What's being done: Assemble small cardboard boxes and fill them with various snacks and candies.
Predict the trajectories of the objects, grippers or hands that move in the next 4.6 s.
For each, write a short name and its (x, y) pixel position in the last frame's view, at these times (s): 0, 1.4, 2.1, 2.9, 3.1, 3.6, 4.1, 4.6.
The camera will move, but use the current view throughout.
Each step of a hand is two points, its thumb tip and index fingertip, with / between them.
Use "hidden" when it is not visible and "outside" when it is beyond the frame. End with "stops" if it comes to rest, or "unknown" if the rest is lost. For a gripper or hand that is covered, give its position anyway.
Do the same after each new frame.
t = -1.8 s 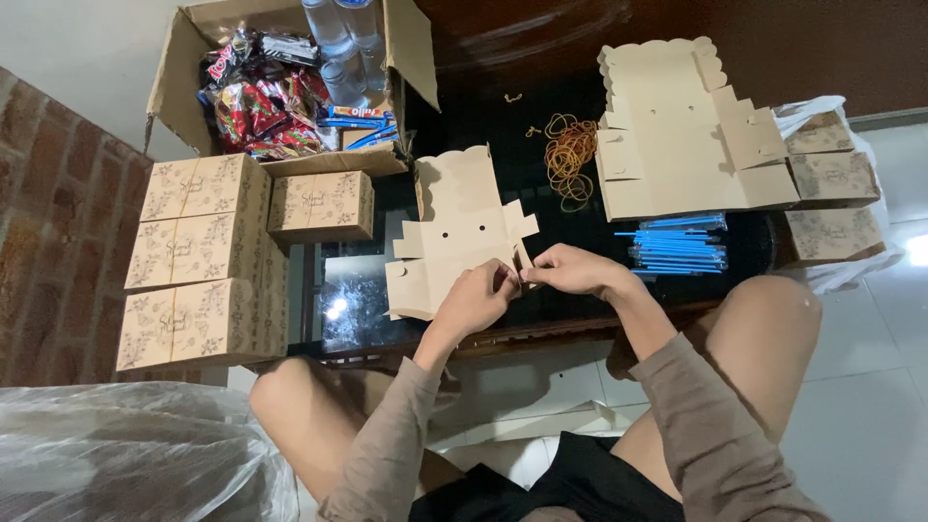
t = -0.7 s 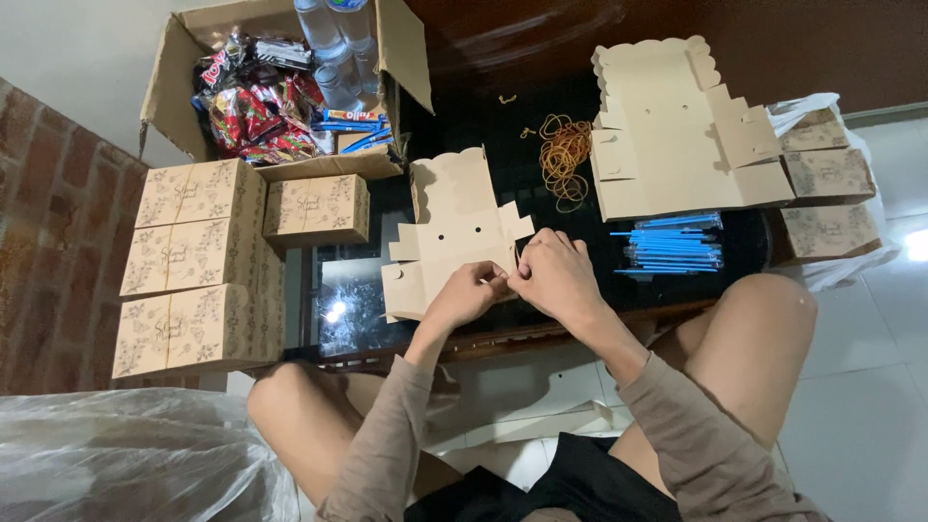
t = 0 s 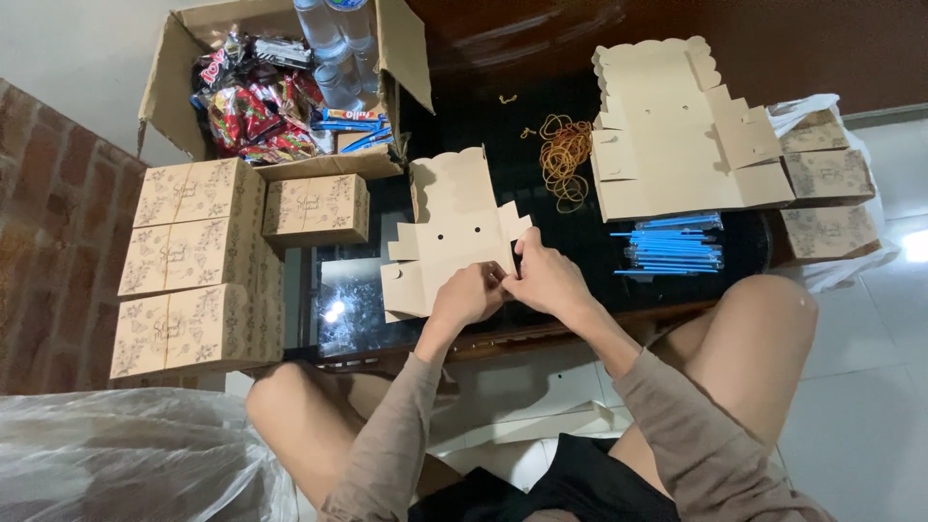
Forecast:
small foldable brown cardboard box: (458, 236) (471, 233) (492, 224) stops
left hand: (511, 286)/(505, 285) (466, 306)/(472, 308) (474, 300)/(472, 306) (456, 286)/(466, 263) (460, 282)/(466, 264) (448, 271)/(443, 264) (435, 265)/(431, 270) (469, 266)/(455, 259)
right hand: (511, 280)/(519, 254) (536, 296)/(545, 292) (488, 309)/(486, 271) (483, 283)/(495, 290) (483, 280)/(499, 296) (484, 279)/(501, 301) (488, 275)/(499, 292) (487, 279)/(489, 285)

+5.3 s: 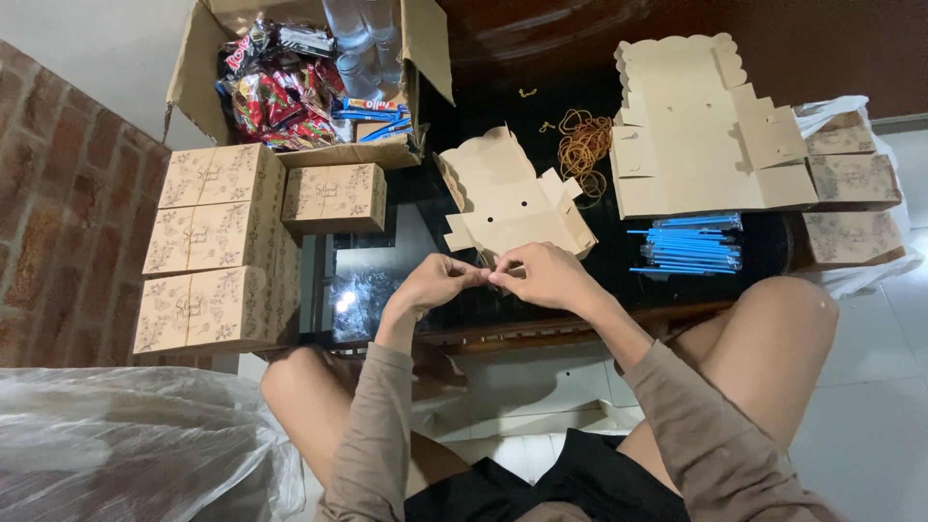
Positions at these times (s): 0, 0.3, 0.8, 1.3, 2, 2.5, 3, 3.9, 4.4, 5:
left hand: (490, 274)/(491, 281) (494, 278)/(495, 279) (485, 281)/(495, 286) (478, 271)/(491, 280) (482, 273)/(496, 278) (487, 274)/(494, 282) (491, 273)/(500, 279) (493, 270)/(496, 287) (509, 258)/(501, 282) (500, 266)/(499, 277)
right hand: (496, 278)/(494, 282) (501, 275)/(502, 287) (501, 271)/(502, 281) (503, 270)/(504, 279) (507, 269)/(507, 281) (506, 267)/(507, 277) (510, 268)/(504, 280) (515, 268)/(510, 282) (511, 272)/(508, 281) (510, 266)/(516, 272)

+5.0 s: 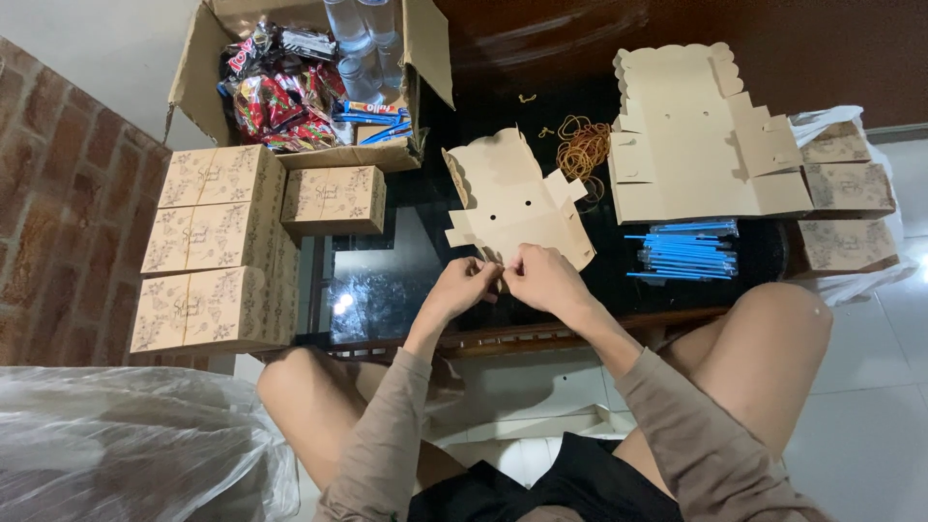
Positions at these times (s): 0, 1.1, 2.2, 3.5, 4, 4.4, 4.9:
small foldable brown cardboard box: (512, 215) (511, 216) (503, 236) (527, 260) (528, 259) (513, 255) (510, 256)
left hand: (499, 271)/(499, 282) (502, 282)/(497, 242) (514, 305)/(518, 276) (471, 275)/(482, 274) (475, 274)/(481, 271) (457, 270)/(466, 259) (460, 272)/(464, 273)
right hand: (510, 270)/(516, 277) (516, 277)/(523, 291) (546, 281)/(555, 289) (508, 296)/(494, 277) (509, 294)/(494, 273) (582, 243)/(572, 245) (569, 260)/(554, 263)

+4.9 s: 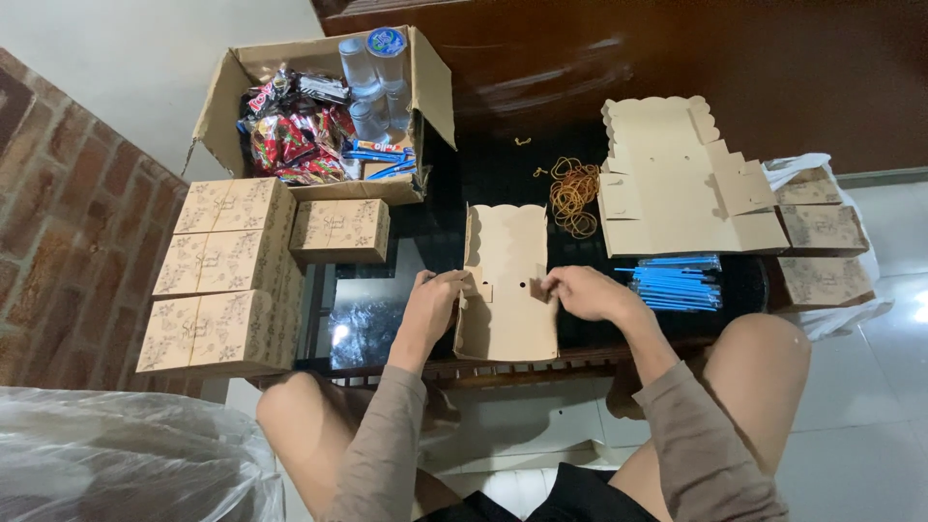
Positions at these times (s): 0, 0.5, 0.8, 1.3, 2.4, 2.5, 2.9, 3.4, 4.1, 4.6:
small foldable brown cardboard box: (506, 284) (508, 282) (508, 279) (507, 279) (509, 280) (511, 287) (512, 287) (514, 271) stops
left hand: (459, 299)/(463, 300) (475, 299)/(469, 290) (474, 297)/(468, 285) (480, 287)/(468, 286) (473, 279)/(464, 265) (486, 295)/(471, 263) (482, 314)/(462, 275) (480, 296)/(459, 261) (483, 284)/(456, 267) (476, 291)/(450, 253)
right hand: (562, 288)/(548, 292) (549, 295)/(541, 281) (540, 293)/(541, 269) (540, 294)/(543, 267) (556, 306)/(554, 267) (561, 318)/(548, 266) (559, 325)/(551, 271) (543, 288)/(549, 251) (545, 265)/(554, 247) (553, 276)/(554, 246)

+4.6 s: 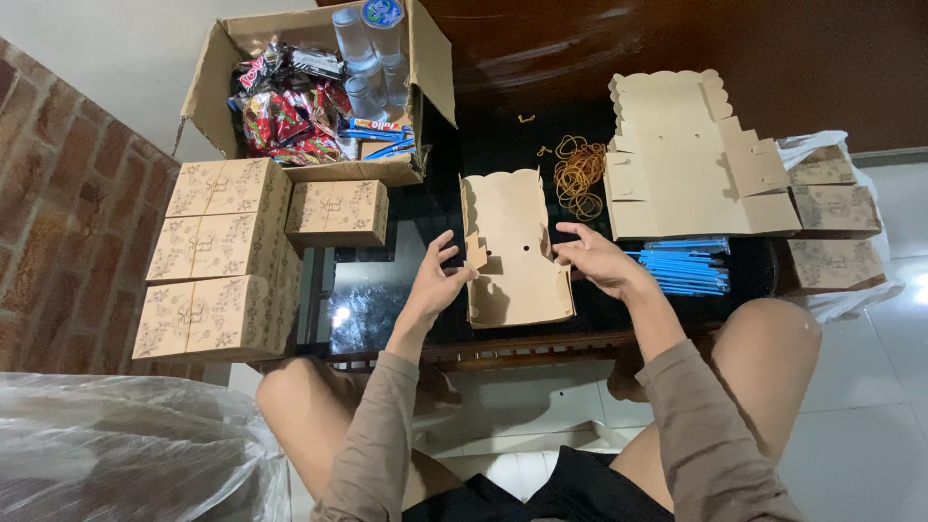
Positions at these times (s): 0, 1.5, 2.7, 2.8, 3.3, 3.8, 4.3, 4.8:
small foldable brown cardboard box: (510, 251) (515, 253) (514, 250) (514, 245) (472, 259) (460, 256) stops
left hand: (477, 274)/(450, 235) (488, 267)/(463, 264) (473, 268)/(446, 249) (476, 259)/(460, 262) (515, 274)/(522, 265) (501, 269)/(502, 265) (505, 270)/(505, 269) (495, 271)/(503, 274)
right hand: (557, 259)/(558, 228) (539, 258)/(554, 256) (551, 268)/(562, 265) (546, 265)/(555, 269) (518, 266)/(521, 258) (506, 272)/(512, 261) (502, 267)/(508, 274) (513, 268)/(507, 278)

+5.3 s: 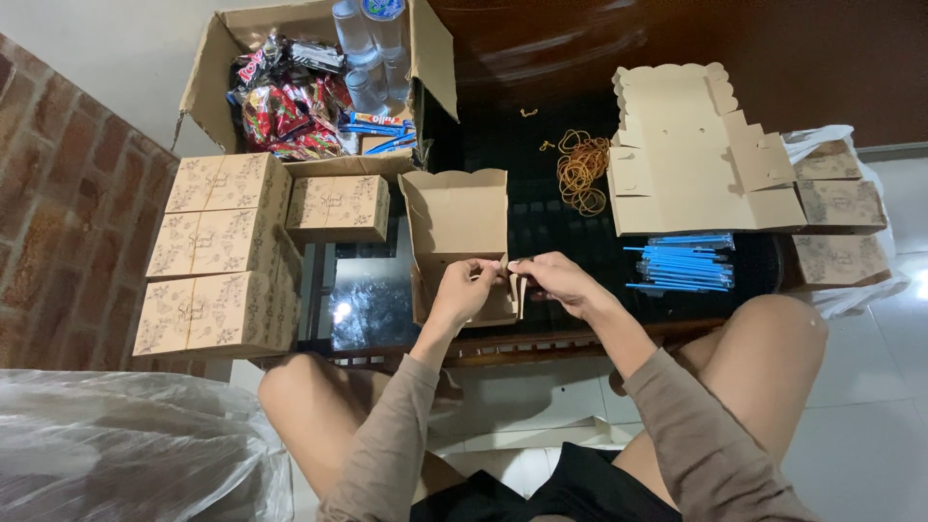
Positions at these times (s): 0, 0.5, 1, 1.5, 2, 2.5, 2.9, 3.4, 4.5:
small foldable brown cardboard box: (458, 252) (459, 251) (458, 253) (461, 252) (460, 254) (463, 259) (470, 255) (495, 242) (534, 239)
right hand: (511, 269)/(511, 279) (505, 268)/(511, 280) (504, 270)/(514, 278) (509, 276)/(516, 284) (503, 271)/(518, 274) (516, 275)/(526, 279) (512, 276)/(524, 252) (541, 266)/(551, 234) (494, 256)/(487, 261)

